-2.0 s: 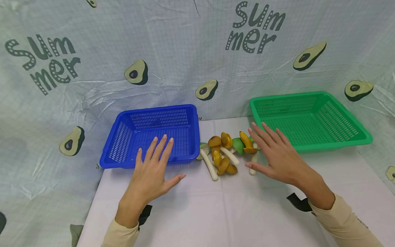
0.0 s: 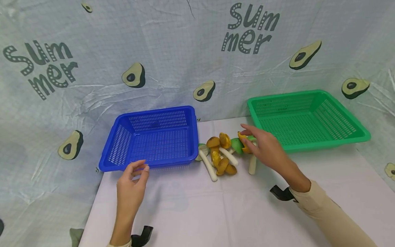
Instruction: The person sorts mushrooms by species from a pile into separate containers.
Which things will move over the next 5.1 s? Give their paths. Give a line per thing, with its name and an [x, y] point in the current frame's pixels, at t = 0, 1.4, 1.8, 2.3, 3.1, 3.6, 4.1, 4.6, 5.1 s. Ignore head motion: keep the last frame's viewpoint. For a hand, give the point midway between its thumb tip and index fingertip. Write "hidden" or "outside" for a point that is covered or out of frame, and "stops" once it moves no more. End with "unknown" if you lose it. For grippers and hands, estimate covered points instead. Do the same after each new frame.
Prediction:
yellow-brown mushroom: [225, 141] [225, 141] [225, 141] [225, 141] [223, 141] [222, 139] [219, 140] [217, 154] [218, 153]
yellow-brown mushroom: [214, 144] [214, 144] [214, 144] [214, 144] [214, 144] [211, 144] [205, 140] stops
left hand: [144, 165] [126, 166] stops
right hand: [239, 132] [227, 128] [222, 133] [218, 139] [221, 136] [224, 136] [223, 136] [220, 148] [215, 152]

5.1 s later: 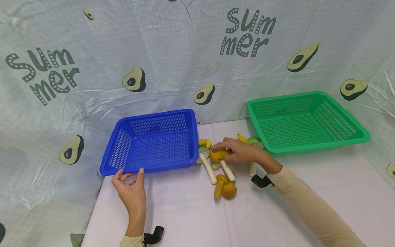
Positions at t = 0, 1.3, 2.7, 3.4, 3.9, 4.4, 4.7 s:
yellow-brown mushroom: [218, 156] [216, 148] [215, 137] [210, 137] [205, 134] [201, 133] [200, 132]
right hand: [215, 154] [219, 149] [211, 131] [205, 130] [201, 127] [196, 125] [194, 125]

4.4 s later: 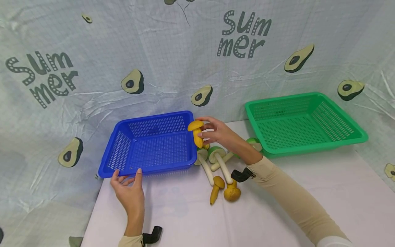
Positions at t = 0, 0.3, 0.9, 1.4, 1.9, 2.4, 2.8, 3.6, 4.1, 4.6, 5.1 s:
yellow-brown mushroom: [197, 133] [195, 132] [190, 132] [186, 130] [183, 128] [180, 128] [178, 127] [165, 149] stops
right hand: [194, 127] [192, 127] [187, 126] [183, 124] [180, 123] [177, 122] [176, 122] [180, 119] [189, 122] [198, 130] [203, 140]

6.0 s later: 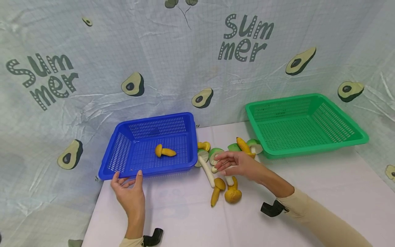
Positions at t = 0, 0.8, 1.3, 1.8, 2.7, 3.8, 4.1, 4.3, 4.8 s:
yellow-brown mushroom: [217, 191] [217, 191] [215, 193] [214, 200] [214, 199] [215, 188] [215, 182] [216, 177] [216, 170]
right hand: [215, 166] [214, 180] [210, 180] [207, 187] [212, 195] [210, 182] [210, 175] [211, 171] [211, 161]

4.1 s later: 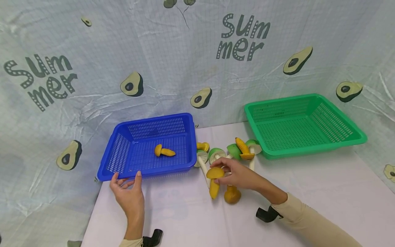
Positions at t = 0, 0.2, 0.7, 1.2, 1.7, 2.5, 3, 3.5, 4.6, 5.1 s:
yellow-brown mushroom: [215, 182] [215, 176] [215, 169] [211, 159] [205, 150] [192, 136] [187, 133] [184, 131] [180, 128] [132, 148]
right hand: [210, 174] [210, 170] [210, 161] [207, 151] [202, 142] [190, 129] [185, 126] [181, 124] [181, 120] [193, 121]

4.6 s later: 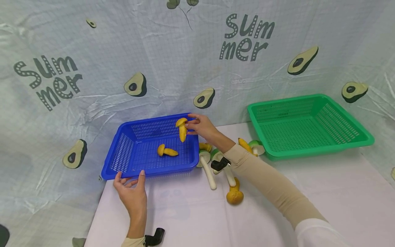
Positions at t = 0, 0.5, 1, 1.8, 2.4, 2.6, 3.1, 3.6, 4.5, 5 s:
yellow-brown mushroom: [182, 129] [133, 149] stops
right hand: [184, 120] [196, 121] [204, 124] [213, 144] [222, 169] [225, 175] [229, 188] [229, 193] [229, 191] [233, 194]

